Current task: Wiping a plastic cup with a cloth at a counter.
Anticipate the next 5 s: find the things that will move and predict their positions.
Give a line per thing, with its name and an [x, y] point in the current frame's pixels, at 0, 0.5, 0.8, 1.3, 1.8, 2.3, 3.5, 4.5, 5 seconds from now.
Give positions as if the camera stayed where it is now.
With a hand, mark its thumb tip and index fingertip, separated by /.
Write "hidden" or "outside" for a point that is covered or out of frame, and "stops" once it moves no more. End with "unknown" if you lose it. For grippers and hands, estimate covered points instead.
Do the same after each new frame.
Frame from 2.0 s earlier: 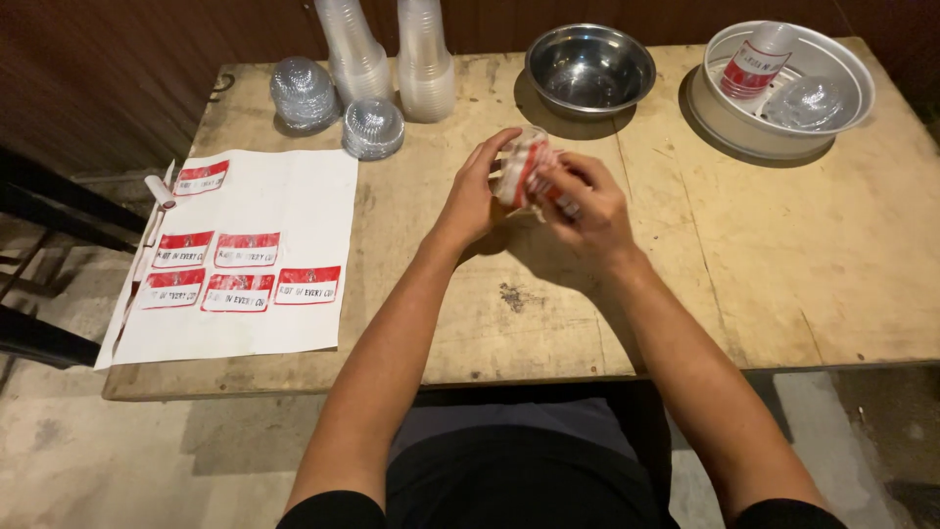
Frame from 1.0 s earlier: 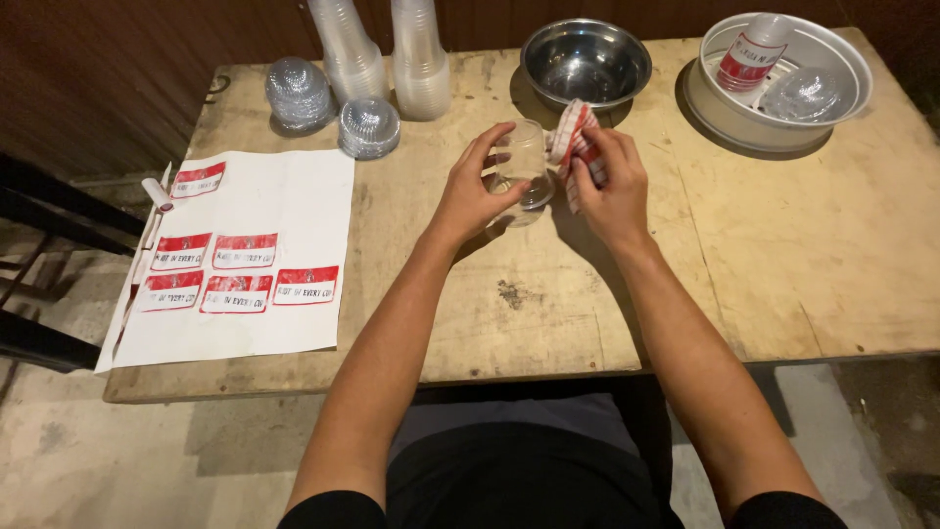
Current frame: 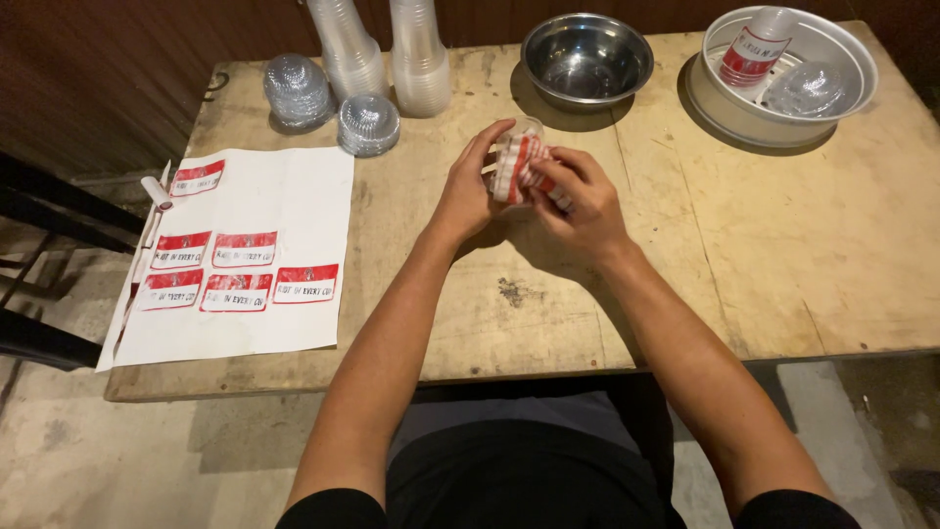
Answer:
clear plastic cup: [515, 159] [522, 159] [523, 160] [517, 149] [516, 160] [522, 161] [515, 160] [519, 158] [523, 134]
red and white checked cloth: [524, 168] [565, 148] [575, 144] [507, 189] [544, 155] [572, 148] [539, 160] [565, 158] [571, 135]
left hand: [526, 200]/[517, 115] [527, 184]/[511, 117] [529, 184]/[511, 117] [519, 200]/[507, 120] [523, 193]/[513, 118] [529, 184]/[511, 117] [523, 193]/[512, 120] [527, 184]/[508, 114] [536, 163]/[516, 82]
right hand: [532, 189]/[534, 160] [567, 163]/[573, 131] [575, 160]/[583, 127] [517, 208]/[516, 181] [551, 176]/[555, 147] [572, 166]/[578, 134] [545, 180]/[550, 150] [563, 170]/[569, 137] [568, 150]/[575, 116]

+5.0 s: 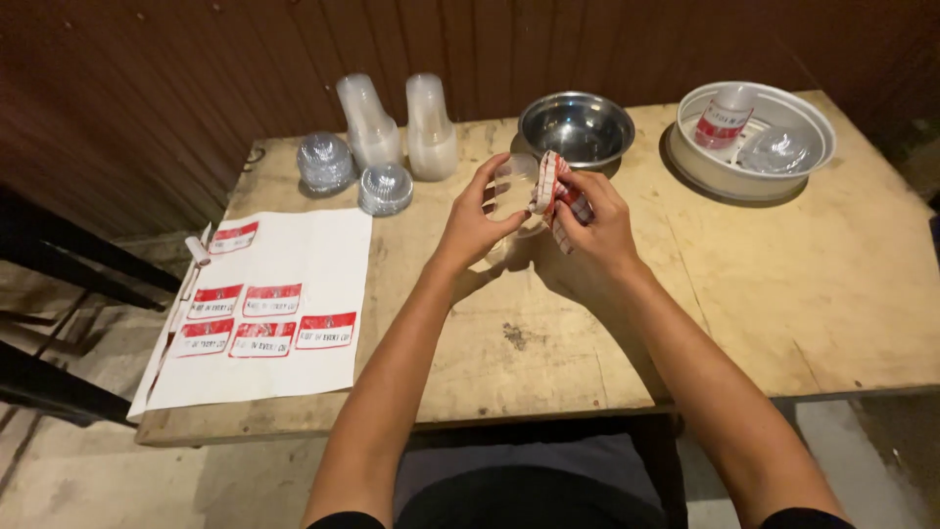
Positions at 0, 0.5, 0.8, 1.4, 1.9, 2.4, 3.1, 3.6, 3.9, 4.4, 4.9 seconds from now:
clear plastic cup: [515, 191] [520, 104] [519, 70] [516, 34] [511, 54] [510, 58] [503, 52] [513, 56] [513, 59] [518, 40] [512, 61]
red and white checked cloth: [558, 191] [571, 105] [581, 61] [518, 61] [573, 49] [576, 43] [530, 57] [581, 49] [580, 40] [513, 82] [575, 51]
left hand: [528, 215]/[508, 149] [532, 129]/[505, 38] [533, 105]/[509, 2] [533, 95]/outside [528, 94]/outside [526, 96]/outside [534, 103]/outside [529, 91]/outside [527, 96]/outside [536, 103]/outside [529, 98]/outside
right hand: [556, 203]/[560, 175] [572, 122]/[577, 85] [583, 81]/[592, 37] [535, 90]/[529, 44] [574, 77]/[578, 25] [577, 69]/[588, 22] [546, 91]/[547, 47] [584, 75]/[591, 30] [585, 65]/[596, 16] [529, 105]/[524, 65] [578, 74]/[584, 26]

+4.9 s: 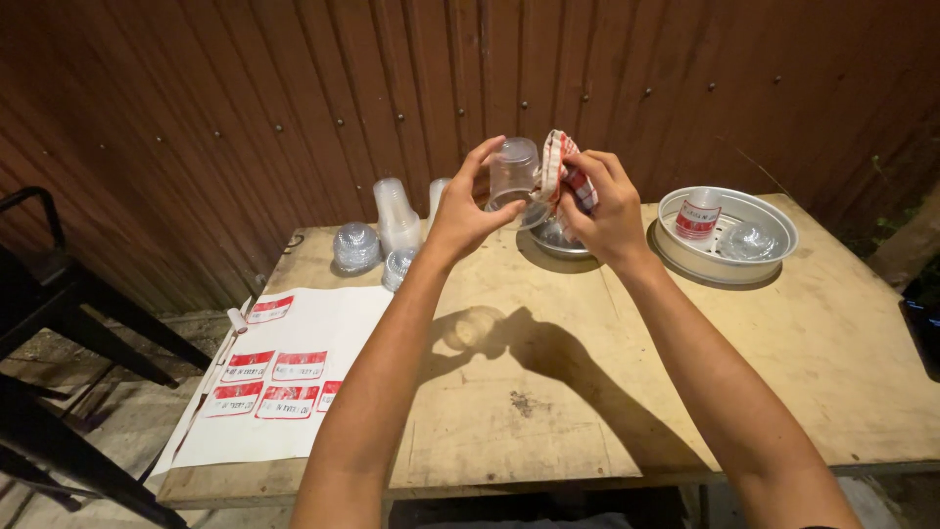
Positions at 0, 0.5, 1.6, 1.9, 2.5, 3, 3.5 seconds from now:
clear plastic cup: [514, 179] [515, 180] [515, 183] [514, 185] [518, 177] [507, 191] [505, 199]
red and white checked cloth: [562, 173] [567, 169] [572, 181] [568, 176] [506, 209] [547, 186] [563, 188]
left hand: [528, 206]/[506, 136] [527, 206]/[506, 136] [526, 210]/[505, 140] [526, 210]/[504, 142] [528, 224]/[504, 144] [521, 218]/[501, 150] [516, 224]/[490, 153]
right hand: [566, 189]/[568, 157] [571, 187]/[575, 155] [573, 201]/[577, 170] [572, 194]/[577, 164] [520, 223]/[513, 201] [553, 210]/[552, 176] [568, 207]/[571, 179]

